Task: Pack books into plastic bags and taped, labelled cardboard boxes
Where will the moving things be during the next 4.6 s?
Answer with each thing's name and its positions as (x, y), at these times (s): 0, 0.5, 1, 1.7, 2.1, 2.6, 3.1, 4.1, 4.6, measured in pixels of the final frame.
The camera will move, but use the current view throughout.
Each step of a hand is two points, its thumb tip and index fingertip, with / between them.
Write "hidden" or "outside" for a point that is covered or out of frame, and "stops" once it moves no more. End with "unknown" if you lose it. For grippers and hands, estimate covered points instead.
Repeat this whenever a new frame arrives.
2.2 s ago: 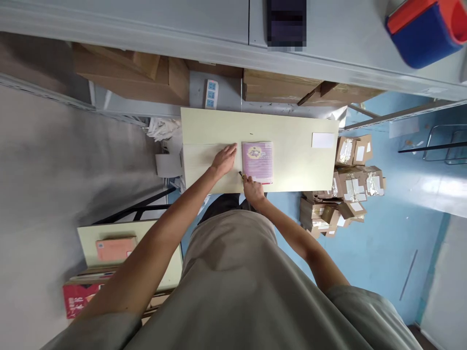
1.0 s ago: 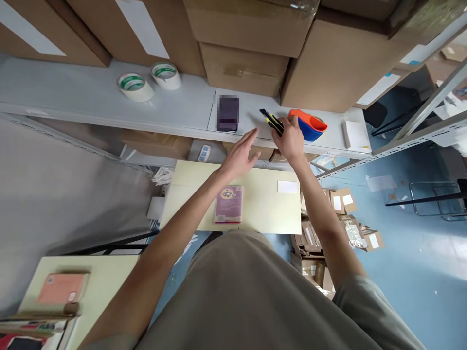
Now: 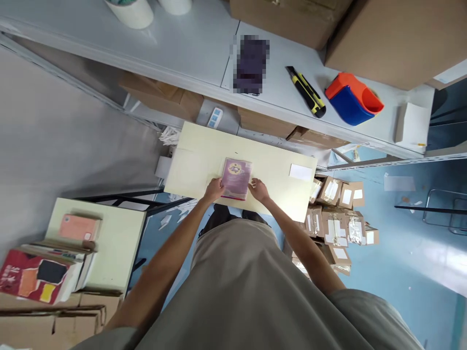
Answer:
purple book in clear plastic bag: (236, 179) (238, 182) (243, 181) (251, 167) (247, 182) (243, 176) (244, 169) (214, 167) (192, 151)
left hand: (223, 184)/(223, 180) (229, 188)/(229, 183) (226, 176)/(232, 179) (243, 188)/(247, 177) (242, 184)/(238, 168) (224, 177)/(228, 168) (246, 183)/(243, 164) (199, 173)/(203, 157) (185, 154)/(187, 144)
right hand: (249, 183)/(250, 178) (237, 181)/(241, 183) (247, 184)/(246, 182) (237, 178)/(240, 178) (262, 176)/(252, 181) (265, 173)/(249, 177) unknown

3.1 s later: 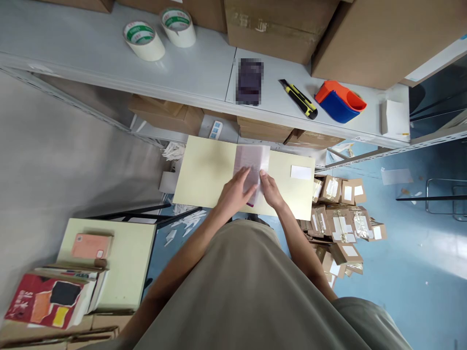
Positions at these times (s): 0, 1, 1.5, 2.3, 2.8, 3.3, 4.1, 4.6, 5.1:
purple book in clear plastic bag: (250, 170) (223, 172) (200, 162) stops
brown cardboard box with white labels: outside outside outside outside outside outside outside (90, 343) (185, 259)
left hand: (254, 183)/(249, 167) (209, 179)/(211, 164) (192, 165)/(193, 155) (148, 210)/(157, 202) (120, 337)/(126, 322) outside outside outside (114, 310)/(112, 295)

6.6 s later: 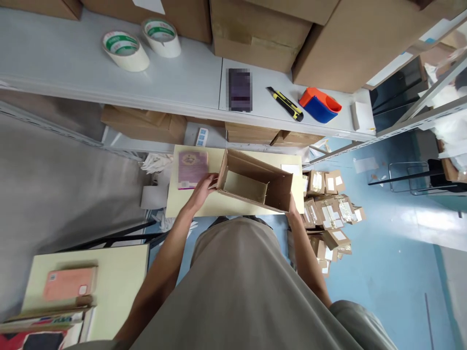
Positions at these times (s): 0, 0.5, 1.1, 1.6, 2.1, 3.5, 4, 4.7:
brown cardboard box with white labels: (255, 182) (260, 181) (264, 177) (263, 171) (261, 174) stops
left hand: (215, 175)/(221, 175) (237, 179)/(227, 173) (243, 195)/(236, 172) (244, 182)/(237, 175) (241, 176)/(238, 168) (235, 175)/(234, 174) (283, 146)/(283, 146) (314, 133)/(316, 127)

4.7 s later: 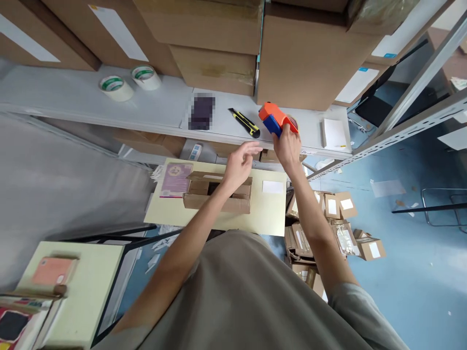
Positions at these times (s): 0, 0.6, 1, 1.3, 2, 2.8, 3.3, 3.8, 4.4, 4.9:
brown cardboard box with white labels: (217, 193) (217, 193) (217, 193) (217, 193) (216, 196) (214, 195) (227, 197) stops
orange and blue tape dispenser: (277, 120) (240, 177) (198, 190) (184, 195) (178, 190) (173, 185) (178, 187) (221, 195) (228, 197) (275, 199)
left hand: (255, 151)/(261, 145) (233, 193)/(233, 194) (171, 182)/(186, 181) (163, 185)/(173, 189) (173, 188)/(182, 195) (181, 196)/(186, 186) (205, 201)/(207, 183) (205, 201)/(205, 185) (203, 192)/(204, 193) (196, 192)/(197, 192)
right hand: (275, 134)/(279, 128) (233, 187)/(241, 181) (201, 202)/(213, 193) (187, 207)/(197, 193) (168, 191)/(195, 194) (163, 186)/(188, 190) (171, 188)/(192, 191) (215, 195)/(232, 199) (220, 197)/(236, 195) (268, 200)/(287, 204)

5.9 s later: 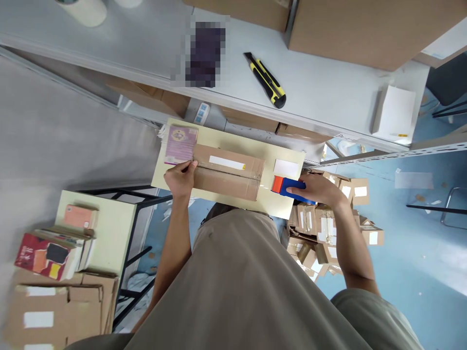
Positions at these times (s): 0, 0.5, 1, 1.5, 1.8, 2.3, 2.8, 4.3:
brown cardboard box with white labels: (228, 172) (228, 173) (220, 174) (220, 174) (223, 173) (222, 174) (223, 157) (219, 160)
orange and blue tape dispenser: (292, 189) (276, 185) (317, 126) (322, 83) stops
left hand: (194, 163)/(194, 164) (195, 164)/(194, 165) (279, 151)/(290, 135) (259, 146)/(265, 125) (196, 168)/(195, 163) (198, 168)/(201, 171) (192, 180)/(197, 177) (182, 163)/(188, 166)
right hand: (286, 189)/(300, 194) (271, 189)/(280, 189) (310, 146)/(321, 132) (321, 100)/(333, 80) (254, 175)/(262, 166) (252, 178)/(256, 176) (251, 195)/(252, 192) (263, 173)/(256, 184)

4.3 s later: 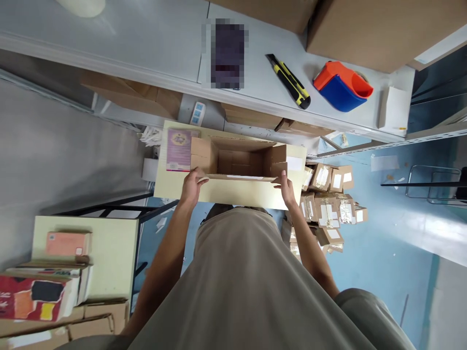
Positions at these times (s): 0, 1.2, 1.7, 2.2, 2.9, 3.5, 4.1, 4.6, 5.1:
purple book in clear plastic bag: (180, 150) (184, 151) (177, 152) (141, 163) (251, 150) (252, 165) (245, 164) (239, 167) (239, 167)
left hand: (199, 168)/(202, 170) (171, 163)/(172, 158) (173, 162)/(174, 159) (132, 155)/(147, 159) (227, 153)/(232, 142) (237, 167)/(245, 163) (234, 174)/(241, 158) (229, 181)/(224, 160) (235, 190)/(230, 161)
right hand: (284, 170)/(272, 181) (191, 156)/(194, 156) (178, 158)/(180, 156) (156, 179)/(178, 174) (271, 169)/(273, 155) (273, 169)/(276, 152) (274, 173)/(276, 155) (266, 173)/(259, 162) (263, 153)/(271, 141)

